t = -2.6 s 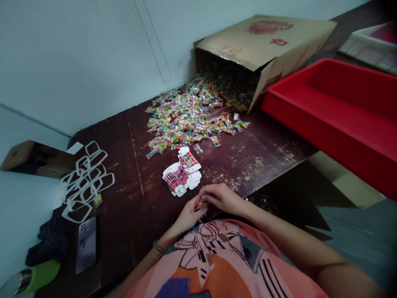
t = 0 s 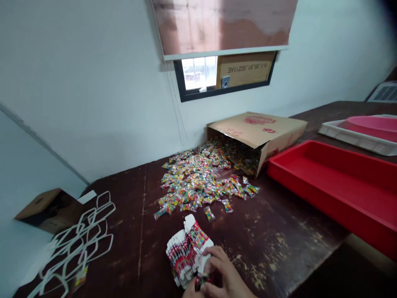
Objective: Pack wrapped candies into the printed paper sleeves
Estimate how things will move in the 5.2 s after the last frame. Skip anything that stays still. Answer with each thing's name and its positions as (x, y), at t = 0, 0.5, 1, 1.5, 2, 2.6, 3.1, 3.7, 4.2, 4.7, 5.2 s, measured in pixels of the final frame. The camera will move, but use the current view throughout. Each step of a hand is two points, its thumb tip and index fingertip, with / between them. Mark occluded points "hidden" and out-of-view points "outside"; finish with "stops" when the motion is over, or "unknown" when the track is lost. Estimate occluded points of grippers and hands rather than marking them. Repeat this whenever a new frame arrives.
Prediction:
printed paper candy sleeve: (202, 282) (209, 284) outside outside outside (205, 280) outside outside (226, 295) outside outside
wrapped colorful candy: (227, 205) (227, 205) (227, 205) (227, 205) (227, 205) outside (237, 292) hidden hidden hidden hidden
right hand: (203, 291)/(204, 276) (218, 293)/(213, 285) outside/(227, 296) outside (228, 228)/(223, 222) outside (236, 284)/(237, 286) outside/(224, 292) (227, 294)/(220, 287) (235, 294)/(226, 289) (274, 284)/(267, 284)

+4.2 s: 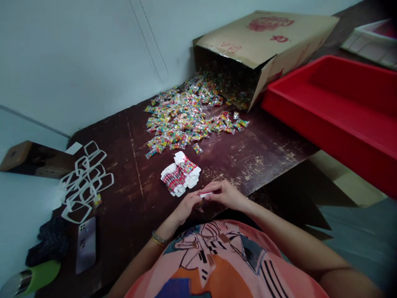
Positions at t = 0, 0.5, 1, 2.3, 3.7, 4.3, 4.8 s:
printed paper candy sleeve: (204, 198) (206, 206) (252, 202) hidden hidden hidden hidden
printed paper candy sleeve: hidden hidden hidden (200, 186) (207, 207) (209, 213) (207, 205)
printed paper candy sleeve: hidden hidden hidden (206, 182) (205, 170) stops
left hand: (202, 197)/(210, 193) (208, 207)/(213, 199) (210, 200)/(214, 190) (206, 192)/(204, 186) unknown
right hand: (205, 197)/(200, 194) (211, 196)/(204, 195) (243, 187)/(237, 188) (210, 181)/(207, 171) (211, 208)/(203, 201) (201, 202)/(202, 209) (210, 190)/(206, 190)

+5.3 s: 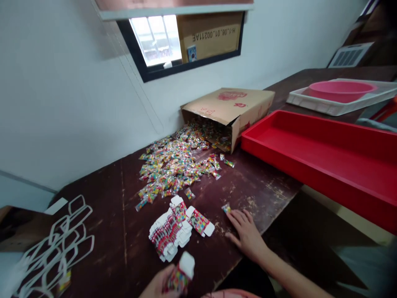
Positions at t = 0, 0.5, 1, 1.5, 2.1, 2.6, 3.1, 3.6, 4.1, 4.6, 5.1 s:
printed paper candy sleeve: (202, 262) (200, 253) (197, 260) (197, 264) (199, 267) hidden hidden hidden hidden hidden hidden
printed paper candy sleeve: (200, 221) (200, 221) (200, 221) (200, 221) (200, 221) (200, 221) (186, 260) (197, 281) (208, 280) (209, 286) (207, 294)
wrapped colorful candy: (226, 209) (212, 248) hidden hidden hidden hidden hidden hidden hidden hidden hidden
right hand: (229, 231)/(226, 213) (216, 247)/(213, 247) (199, 247)/(197, 253) (201, 256)/(196, 249) (196, 253)/(193, 251) (219, 244)/(218, 238) (198, 268)/(188, 258) (199, 278)/(203, 281) (212, 256)/(214, 260) (216, 259)/(213, 259) (203, 266)/(206, 281)

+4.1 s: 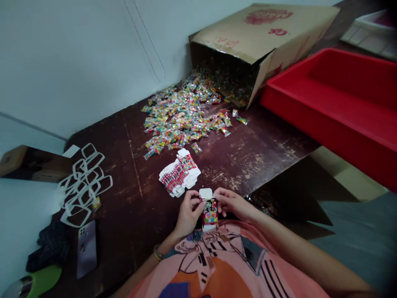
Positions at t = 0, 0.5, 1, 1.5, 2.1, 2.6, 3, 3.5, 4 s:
printed paper candy sleeve: (210, 210) (211, 213) (209, 218) (210, 219) (209, 216) (187, 194) (199, 192) (201, 201) (207, 199)
wrapped colorful candy: (226, 132) (226, 132) (226, 132) (226, 132) (226, 132) (217, 156) (214, 205) hidden hidden
left hand: (205, 202)/(200, 197) (209, 205)/(207, 203) (208, 210)/(210, 203) (207, 213)/(209, 197) (209, 216)/(205, 192) (191, 203)/(189, 194) (203, 200)/(203, 188) (202, 195)/(206, 195) (206, 196)/(212, 193)
right hand: (215, 195)/(215, 198) (218, 197)/(215, 197) (206, 201)/(208, 211) (209, 205)/(204, 207) (215, 212)/(205, 214) (219, 169)/(215, 158) (219, 204)/(214, 197) (205, 188)/(201, 186) (208, 198)/(206, 192)

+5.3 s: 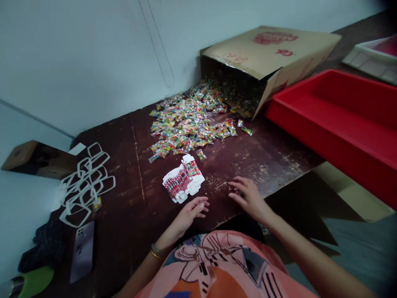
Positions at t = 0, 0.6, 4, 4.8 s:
printed paper candy sleeve: (192, 168) (191, 169) (186, 213) (200, 208)
wrapped colorful candy: (247, 131) (247, 131) (235, 178) hidden
left hand: (203, 205)/(207, 200) (202, 210)/(206, 206) (190, 221)/(193, 210) (194, 194)/(207, 199)
right hand: (233, 193)/(230, 185) (196, 179)/(189, 170) (236, 177)/(235, 174) (210, 197)/(205, 198)

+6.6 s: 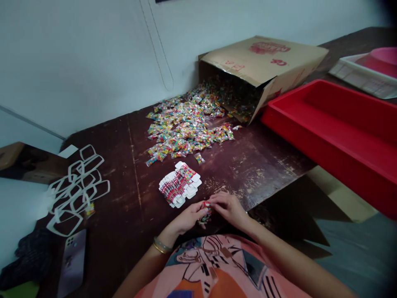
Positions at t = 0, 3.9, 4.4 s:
right hand: (213, 204)/(208, 204) (203, 260)/(198, 257) (219, 156)/(214, 150)

